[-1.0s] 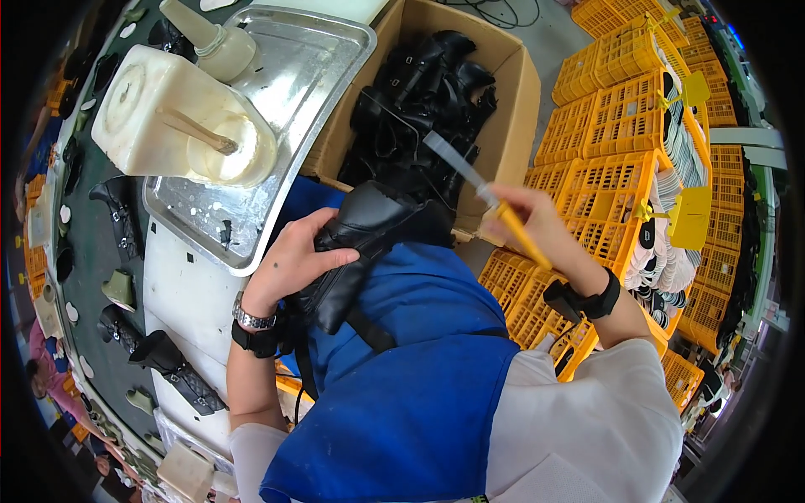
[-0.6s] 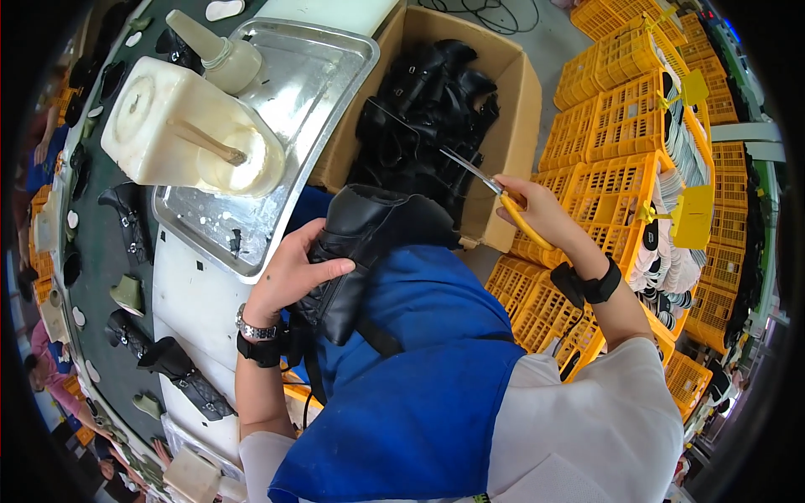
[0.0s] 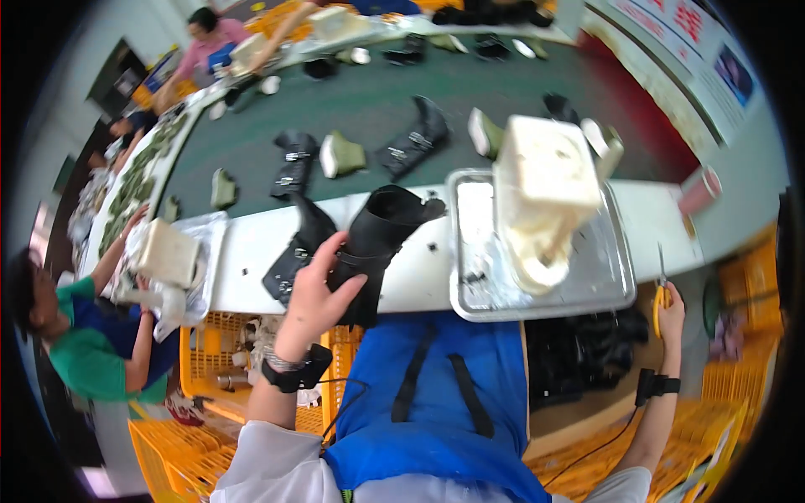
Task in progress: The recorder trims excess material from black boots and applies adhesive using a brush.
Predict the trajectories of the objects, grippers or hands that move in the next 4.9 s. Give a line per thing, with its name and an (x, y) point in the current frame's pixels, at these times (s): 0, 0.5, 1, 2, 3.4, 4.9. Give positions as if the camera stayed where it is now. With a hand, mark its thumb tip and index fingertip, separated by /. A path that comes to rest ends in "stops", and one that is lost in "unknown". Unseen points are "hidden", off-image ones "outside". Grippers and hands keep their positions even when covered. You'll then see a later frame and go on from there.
yellow-handled scissors: (662, 289) (645, 232) (640, 222) (640, 222) (638, 219) (537, 440)
black buckled boot upper: (375, 245) (374, 246) (334, 235) (331, 243) stops
black buckled boot upper: hidden hidden (552, 388) (581, 369) (497, 367) (506, 364)
left hand: (359, 283)/(349, 236) (364, 286)/(373, 258) (334, 265)/(339, 227) (447, 310)/(466, 287) (480, 379)/(473, 353) (481, 373)/(489, 349)
right hand: (657, 302)/(667, 282) (642, 237)/(646, 226) (584, 389)/(585, 381) (615, 374)/(611, 370) (645, 239)/(649, 220) (535, 448)/(552, 420)

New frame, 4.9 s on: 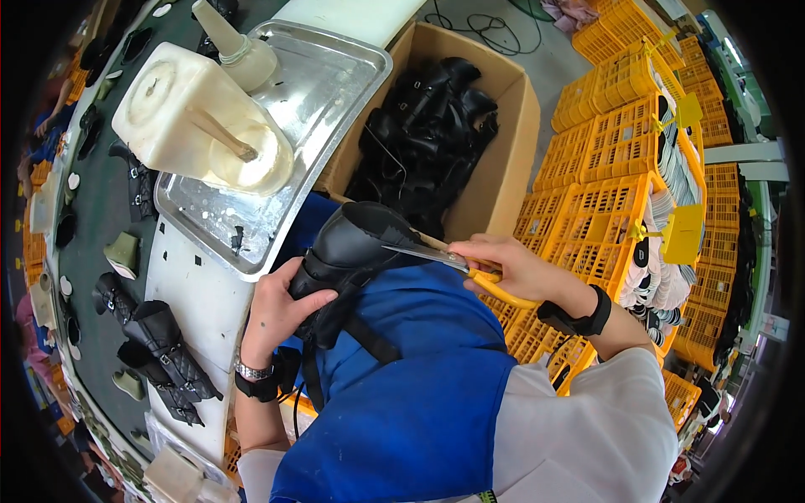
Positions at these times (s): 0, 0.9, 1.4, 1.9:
yellow-handled scissors: (468, 269) (469, 275) (468, 278) (497, 181)
right hand: (467, 287)/(445, 251) (462, 304)/(451, 270) (459, 305)/(447, 266) (478, 205)/(475, 182)

